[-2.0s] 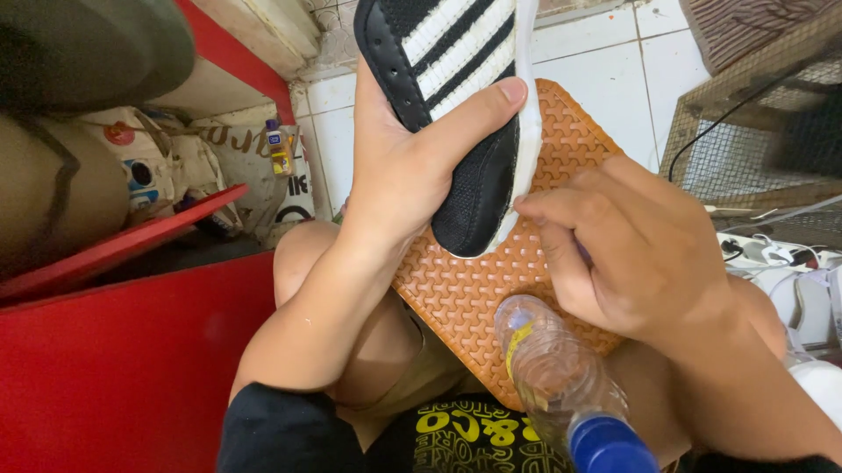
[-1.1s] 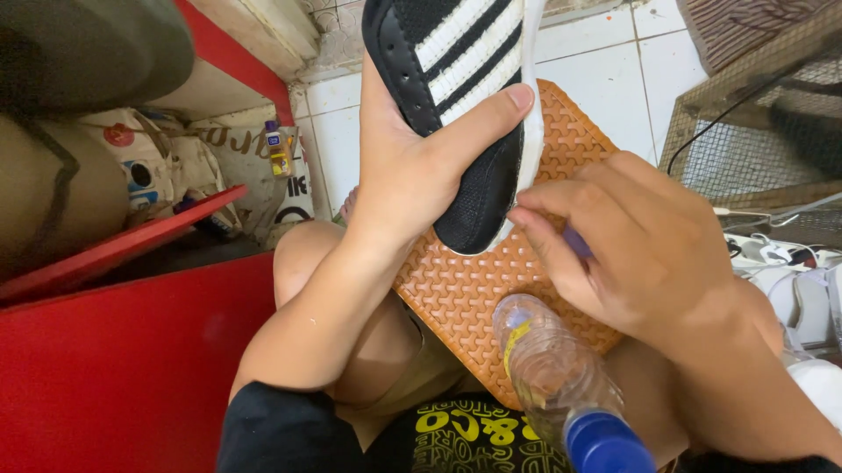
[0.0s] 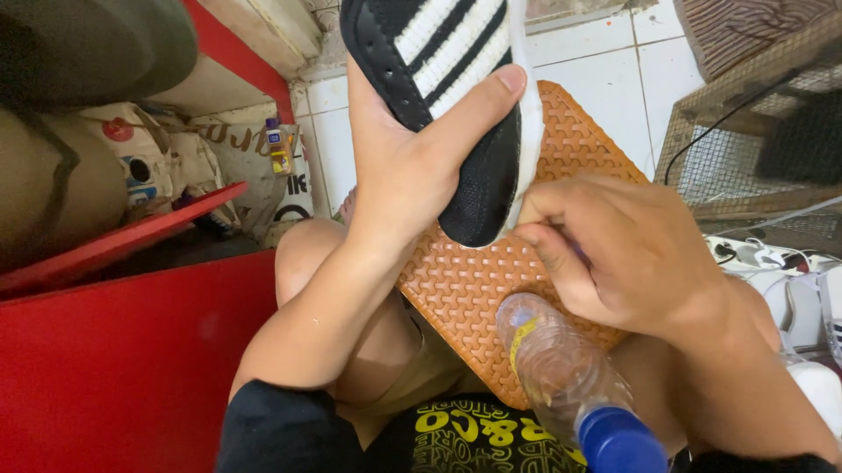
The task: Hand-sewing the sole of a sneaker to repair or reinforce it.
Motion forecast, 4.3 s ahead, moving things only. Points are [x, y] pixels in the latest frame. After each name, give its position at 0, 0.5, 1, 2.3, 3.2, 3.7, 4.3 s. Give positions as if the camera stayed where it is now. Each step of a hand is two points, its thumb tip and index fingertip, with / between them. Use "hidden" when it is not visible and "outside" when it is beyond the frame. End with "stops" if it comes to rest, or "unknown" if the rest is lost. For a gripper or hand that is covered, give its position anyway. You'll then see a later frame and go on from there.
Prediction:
black sneaker with white stripes: [454, 89] [453, 89] [461, 92] [480, 105] [468, 101] [468, 101] [476, 105]
purple-handled awl: [579, 251] [589, 235] [578, 239] hidden hidden hidden hidden
left hand: [511, 76]/[436, 23] [506, 74]/[433, 26] [517, 78]/[450, 35] [542, 101]/[466, 22] [529, 96]/[456, 30] [529, 96]/[451, 27] [538, 103]/[455, 11]
right hand: [531, 223]/[533, 224] [549, 197]/[540, 185] [542, 198]/[543, 186] [539, 218]/[545, 214] [541, 207]/[545, 197] [524, 213]/[544, 203] [527, 216]/[542, 209]

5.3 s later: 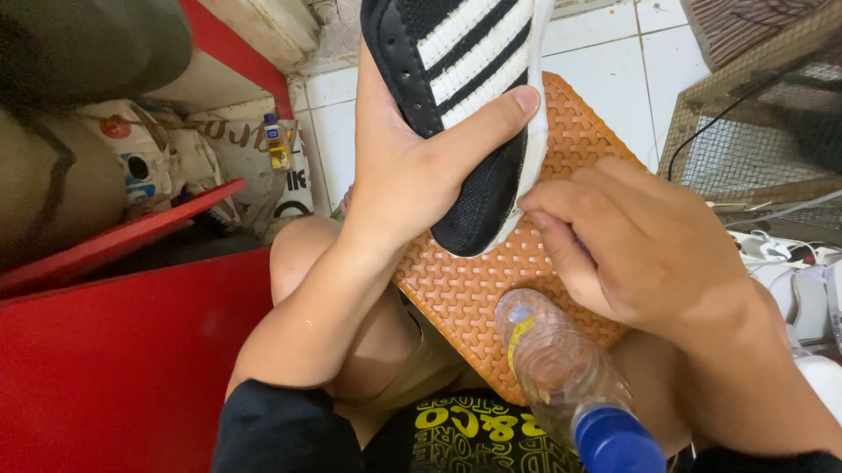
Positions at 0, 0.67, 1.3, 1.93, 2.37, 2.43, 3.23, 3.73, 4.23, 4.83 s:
black sneaker with white stripes: [463, 102] [468, 141] hidden hidden hidden hidden [349, 316] [356, 280] [360, 269] [367, 268]
purple-handled awl: hidden [590, 227] hidden hidden [651, 172] [651, 172] hidden hidden hidden hidden
thin double-ended metal hook pick: hidden hidden hidden hidden hidden hidden [493, 385] [461, 326] [456, 310] [455, 308]
left hand: [527, 95]/[446, 19] [514, 104]/[435, 70] unknown
right hand: [540, 208]/[540, 200] [520, 221]/[538, 205] [506, 194]/[519, 201] unknown

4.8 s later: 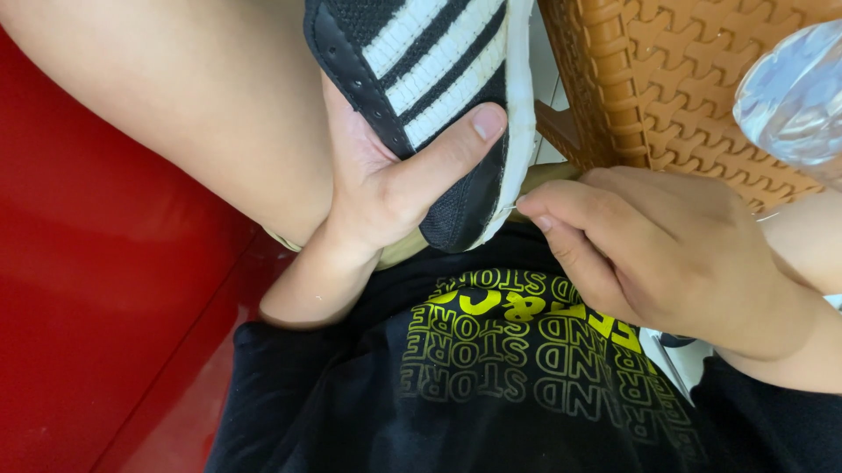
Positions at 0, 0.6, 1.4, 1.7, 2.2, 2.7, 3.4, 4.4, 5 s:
black sneaker with white stripes: [434, 95] [437, 106] [437, 108] [435, 102] [433, 104] [430, 105] [422, 102] [363, 82] [360, 76]
thin double-ended metal hook pick: [626, 243] [625, 249] [623, 250] [620, 256] [620, 248] [618, 246] [620, 249] [686, 307] [725, 226]
left hand: [487, 112]/[415, 20] [493, 122]/[436, 36] [493, 119]/[446, 44] [484, 114]/[431, 44] [484, 114]/[423, 39] [485, 114]/[442, 42] [471, 102]/[405, 28] [426, 152]/[354, 49] [446, 162]/[329, 31]
right hand: [546, 211]/[538, 198] [553, 220]/[528, 209] [550, 216]/[533, 202] [541, 235]/[523, 221] [541, 217]/[529, 202] [547, 218]/[535, 203] [540, 228]/[533, 209] [573, 402]/[576, 379] [605, 232]/[566, 223]

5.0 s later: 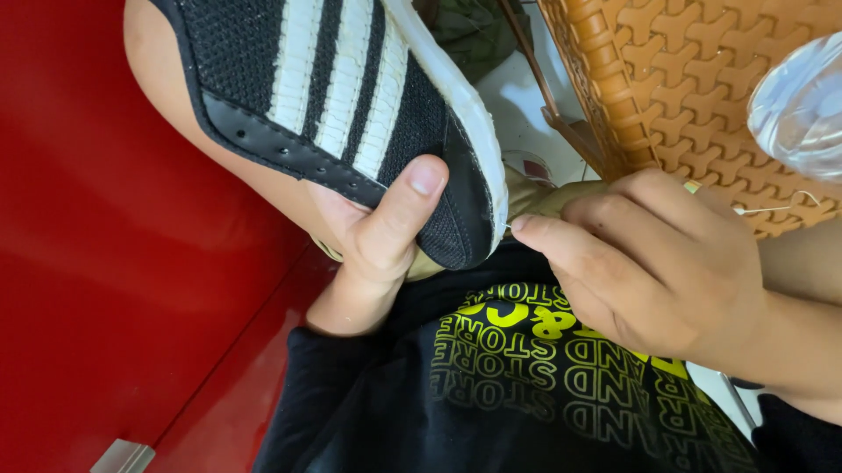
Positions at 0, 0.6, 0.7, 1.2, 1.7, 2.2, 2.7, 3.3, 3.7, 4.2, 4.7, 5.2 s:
thin double-ended metal hook pick: [658, 217] [650, 217] [653, 218] [662, 217] [658, 220] [651, 220] [646, 224] [642, 225] [642, 225] [640, 222] [639, 231] [648, 223]
left hand: [426, 166]/[343, 75] [428, 172]/[357, 78] [429, 171]/[355, 77] [428, 174]/[346, 74] [430, 171]/[349, 74] [432, 169]/[362, 79] [424, 173]/[351, 77] [425, 174]/[353, 78] [426, 172]/[355, 81] [426, 174]/[353, 81] [428, 169]/[352, 77] [423, 170]/[337, 72]
right hand: [559, 224]/[525, 216] [546, 222]/[514, 221] [548, 223]/[515, 222] [561, 222]/[518, 216] [550, 224]/[515, 221] [549, 222]/[512, 209] [555, 225]/[512, 218] [545, 222]/[514, 219] [550, 218]/[514, 219] [544, 217]/[516, 209] [556, 232]/[500, 210] [572, 193]/[532, 196]

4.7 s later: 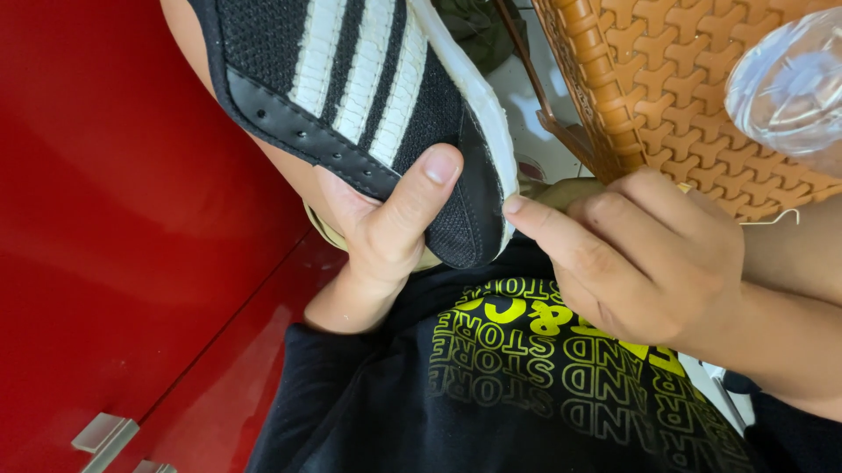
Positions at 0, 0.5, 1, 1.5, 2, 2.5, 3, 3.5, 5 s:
black sneaker with white stripes: [374, 97] [369, 100] [369, 101] [374, 101] [378, 101] [376, 101] [377, 101] [374, 99] [393, 98]
thin double-ended metal hook pick: [653, 221] [660, 214] [648, 206] [654, 203] [653, 203] [655, 208] [654, 218] [649, 230] [656, 233]
left hand: [441, 157]/[367, 62] [436, 158]/[351, 57] [436, 158]/[350, 57] [439, 161]/[365, 65] [441, 160]/[370, 64] [442, 159]/[364, 61] [443, 156]/[363, 61] [438, 155]/[358, 58] [451, 145]/[391, 50]
right hand: [569, 222]/[512, 199] [585, 183]/[543, 187] [563, 207]/[516, 210] [563, 200]/[527, 205] [558, 202]/[526, 209] [564, 206]/[521, 203] [584, 207]/[517, 205] [550, 216]/[554, 187] [581, 217]/[541, 223]

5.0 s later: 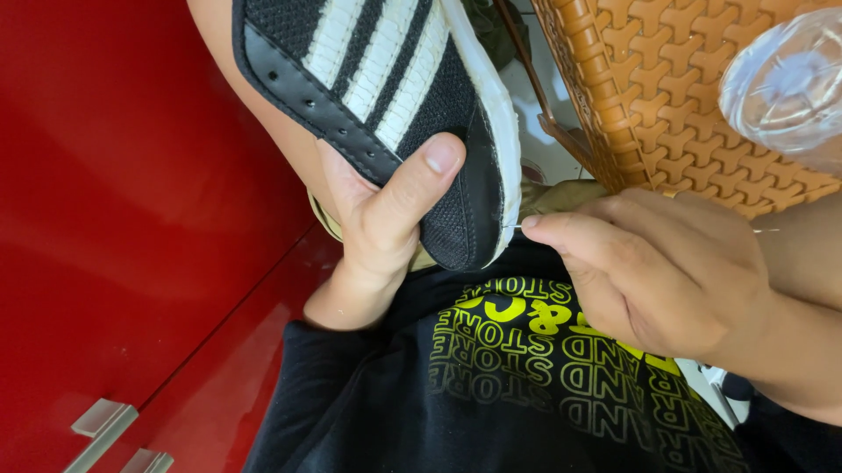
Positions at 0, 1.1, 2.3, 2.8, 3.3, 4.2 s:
black sneaker with white stripes: [388, 97] [405, 107] stops
thin double-ended metal hook pick: [642, 229] [665, 233] stops
left hand: [444, 143]/[387, 50] [472, 150]/[408, 45] stops
right hand: [570, 213]/[532, 219] [561, 227]/[537, 221] [569, 225]/[537, 221] [579, 223]/[536, 216] [573, 224]/[536, 219] [573, 225]/[535, 215]

